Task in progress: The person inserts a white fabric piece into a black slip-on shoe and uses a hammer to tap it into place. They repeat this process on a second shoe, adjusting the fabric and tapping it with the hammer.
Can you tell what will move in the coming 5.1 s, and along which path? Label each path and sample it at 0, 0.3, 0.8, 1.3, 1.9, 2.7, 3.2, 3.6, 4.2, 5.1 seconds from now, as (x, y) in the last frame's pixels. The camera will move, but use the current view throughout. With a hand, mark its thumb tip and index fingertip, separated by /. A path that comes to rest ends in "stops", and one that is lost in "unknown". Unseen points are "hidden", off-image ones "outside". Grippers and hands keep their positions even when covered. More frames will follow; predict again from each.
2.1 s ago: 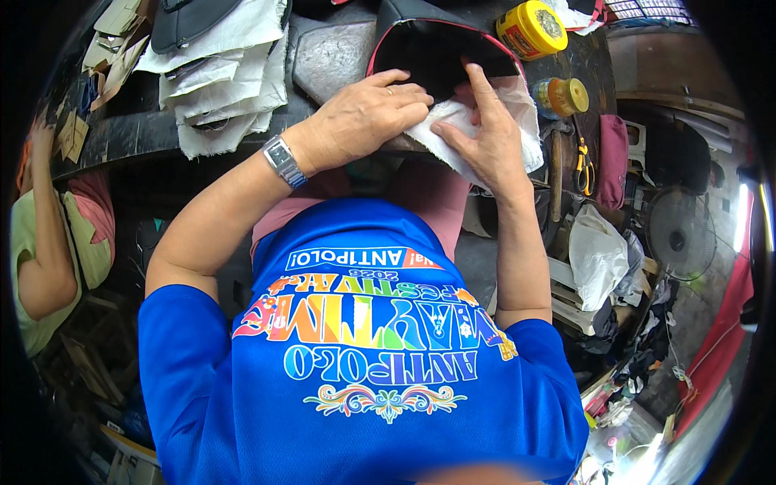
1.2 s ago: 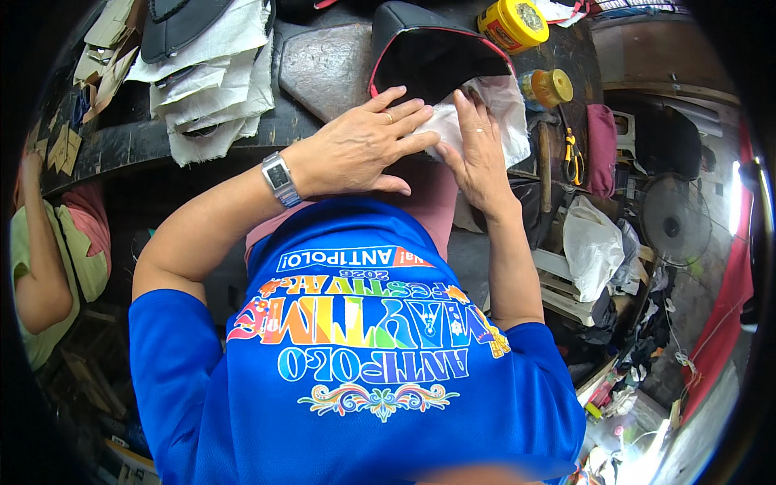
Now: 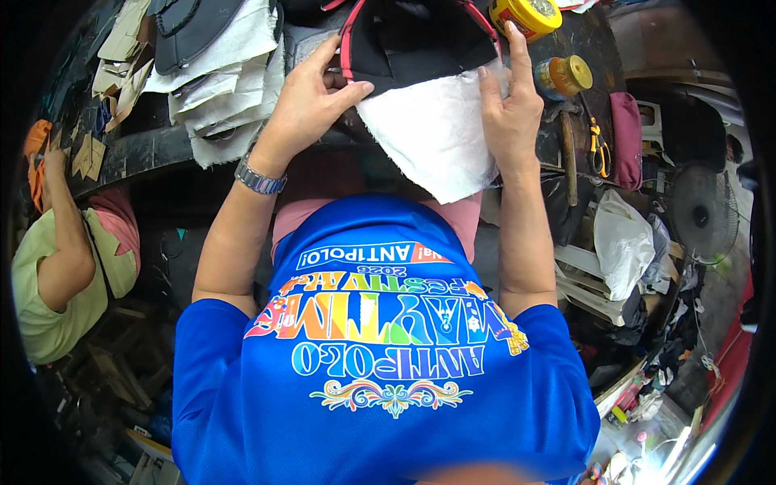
black shoe upper with red trim and white fabric lining: (424, 75) (424, 76) (435, 75) (448, 80) (454, 79) (446, 74) (434, 91) (430, 93) (419, 97) (399, 114)
wooden-handled hammer: (569, 145) (569, 145) (569, 145) (570, 136) (436, 130) (443, 123) (480, 120) (443, 123) (534, 132) hidden
left hand: (368, 84)/(355, 38) (365, 83)/(350, 30) (396, 6)/outside (392, 33)/outside (369, 49)/outside (367, 51)/outside (371, 48)/outside (365, 49)/outside (345, 53)/outside (347, 42)/outside
right hand: (481, 72)/(508, 28) (480, 73)/(503, 27) (484, 77)/(527, 43) (564, 149)/(577, 128) (445, 145)/(449, 121) (446, 128)/(454, 101) (470, 145)/(477, 116) (444, 153)/(447, 121) (508, 144)/(518, 123) (469, 133)/(500, 89)

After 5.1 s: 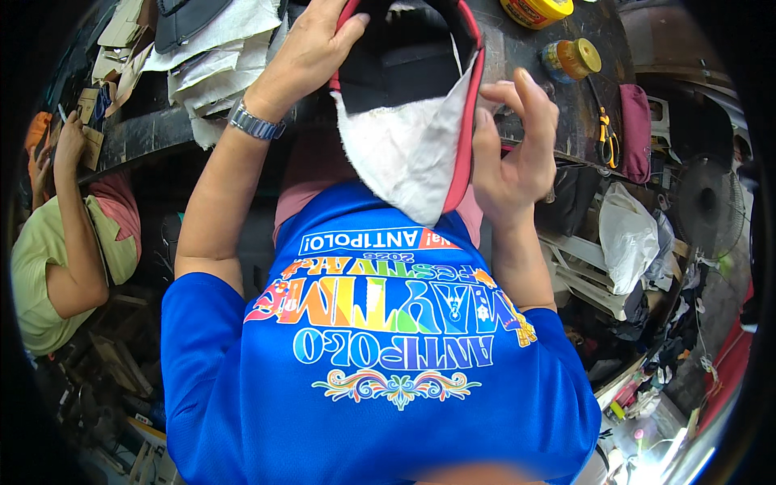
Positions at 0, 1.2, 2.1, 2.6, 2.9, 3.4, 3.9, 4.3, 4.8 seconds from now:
black shoe upper with red trim and white fabric lining: (406, 95) (459, 63) (434, 68) (429, 64) (429, 65) (432, 68) (429, 71) (442, 48) (429, 75)
left hand: (353, 21)/outside (374, 54)/(367, 14) (405, 50)/(408, 4) outside outside outside/(447, 7) outside/(444, 9) outside (437, 30)/(440, 21)
right hand: (480, 114)/(513, 69) (426, 113)/(408, 43) (509, 63)/(546, 26) (467, 24)/outside (470, 23)/outside (467, 14)/outside (466, 18)/outside (387, 123)/(378, 54) (488, 58)/outside

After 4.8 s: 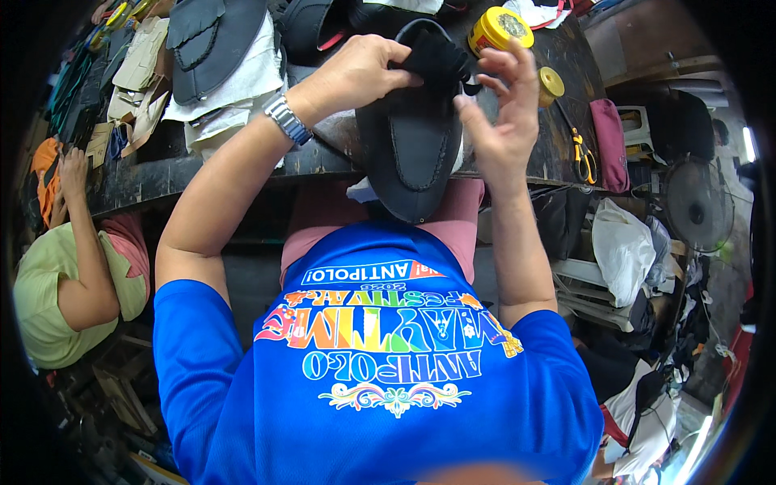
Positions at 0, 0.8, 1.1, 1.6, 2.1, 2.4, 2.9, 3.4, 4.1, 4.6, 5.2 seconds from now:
black shoe upper with red trim and white fabric lining: (410, 124) (417, 144) (414, 144) (417, 146) (412, 149) stops
left hand: (413, 83)/(415, 73) (389, 113)/(412, 115) (378, 132)/(400, 133) (416, 133)/(407, 126) (409, 141)/(404, 131) (401, 148)/(399, 130) (402, 151)/(400, 131) (401, 146)/(398, 133) (399, 159)/(403, 124) (398, 143)/(401, 132) (388, 149)/(405, 106)
right hand: (456, 104)/(502, 40) (450, 137)/(439, 118) (445, 153)/(434, 135) (460, 149)/(442, 125) (434, 144)/(431, 129) (435, 145)/(433, 131) (433, 150)/(434, 132) (431, 150)/(432, 131) (440, 152)/(435, 141) stops

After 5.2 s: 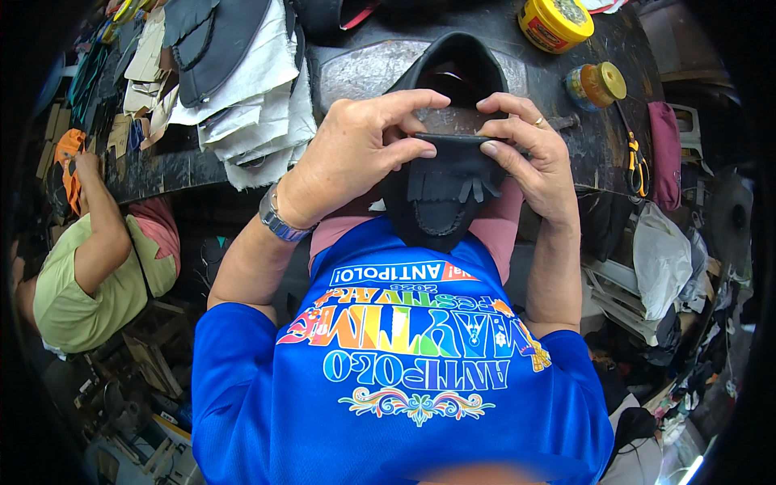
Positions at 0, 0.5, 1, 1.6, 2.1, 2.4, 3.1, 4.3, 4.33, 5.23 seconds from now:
black shoe upper with red trim and white fabric lining: (449, 145) (449, 146) (445, 145) (449, 145) (449, 149) (444, 150) (435, 145) (430, 141) (429, 142) (427, 119)
left hand: (424, 148)/(444, 99) (424, 147)/(446, 95) (428, 149)/(445, 109) (439, 140)/(430, 126) (446, 145)/(437, 125) (432, 149)/(433, 123) (402, 138)/(427, 107) (364, 176)/(361, 140) (368, 179)/(369, 144) (434, 189)/(437, 131)
right hand: (486, 150)/(483, 136) (478, 147)/(478, 128) (466, 146)/(470, 131) (472, 145)/(476, 126) (473, 144)/(478, 128) (468, 147)/(476, 123) (471, 159)/(485, 141) (404, 223)/(420, 152) (404, 223)/(420, 151) (495, 145)/(539, 101)

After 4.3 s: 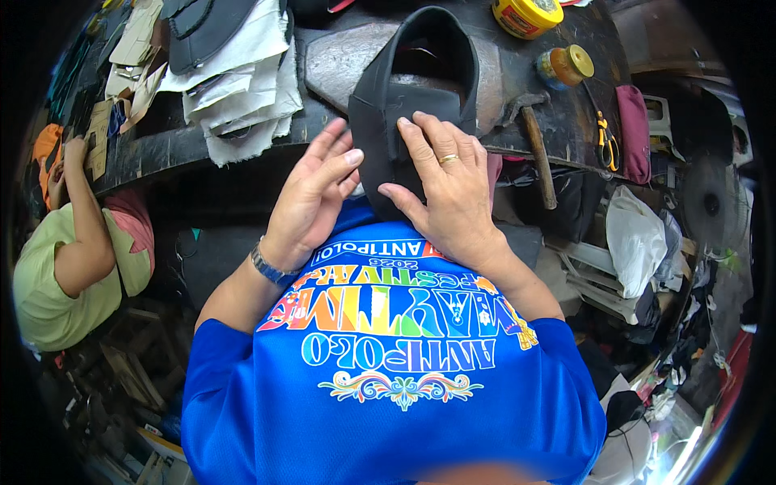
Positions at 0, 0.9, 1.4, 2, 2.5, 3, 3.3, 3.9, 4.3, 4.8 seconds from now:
black shoe upper with red trim and white fabric lining: (410, 112) (408, 93) (414, 99) (412, 98) (416, 101) (419, 103) (414, 104) (418, 104) (422, 105) (431, 102)
wooden-handled hammer: (537, 145) (537, 145) (537, 145) (553, 123) (456, 98) (437, 105) (424, 104) (441, 87) (431, 93) (487, 85)
left hand: (350, 149)/(350, 120) (414, 159)/(417, 104) (383, 92)/(384, 52) (367, 47)/outside (381, 16)/outside (383, 14)/outside (380, 19)/outside (380, 15)/outside (393, 25)/(405, 1) (400, 29)/(410, 4)
right hand: (386, 192)/(403, 119) (472, 116)/(512, 77) (455, 159)/(431, 135) (541, 154)/(563, 120) (462, 130)/(463, 93) (451, 134)/(447, 90) (438, 136)/(437, 91) (431, 131)/(431, 77) (437, 126)/(438, 76) (487, 125)/(498, 79)

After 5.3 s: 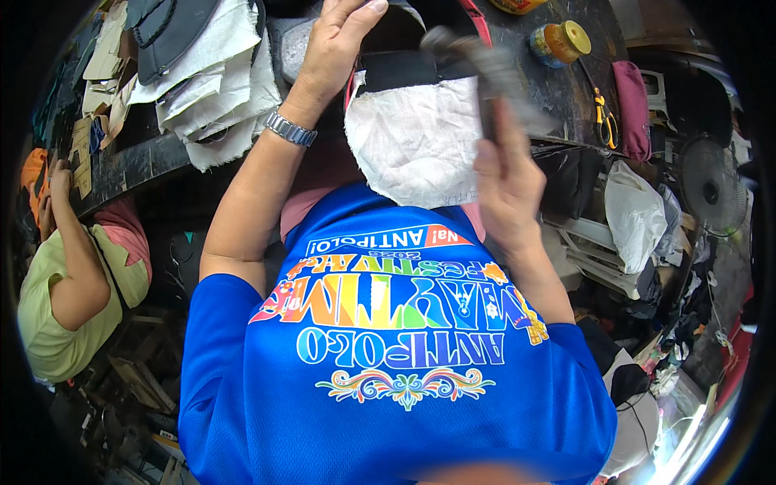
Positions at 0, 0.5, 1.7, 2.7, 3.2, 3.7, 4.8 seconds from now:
wooden-handled hammer: (491, 97) (425, 105) (463, 76) (439, 103) (480, 96) (463, 102) (478, 83)
left hand: (376, 9)/outside (372, 9)/outside (388, 17)/outside (383, 16)/outside (385, 19)/outside (385, 21)/outside (381, 27)/outside
right hand: (472, 138)/(480, 87) (438, 148)/(437, 100) (474, 115)/(476, 70) (452, 144)/(454, 95) (488, 145)/(496, 97) (455, 152)/(460, 100) (493, 130)/(505, 83)

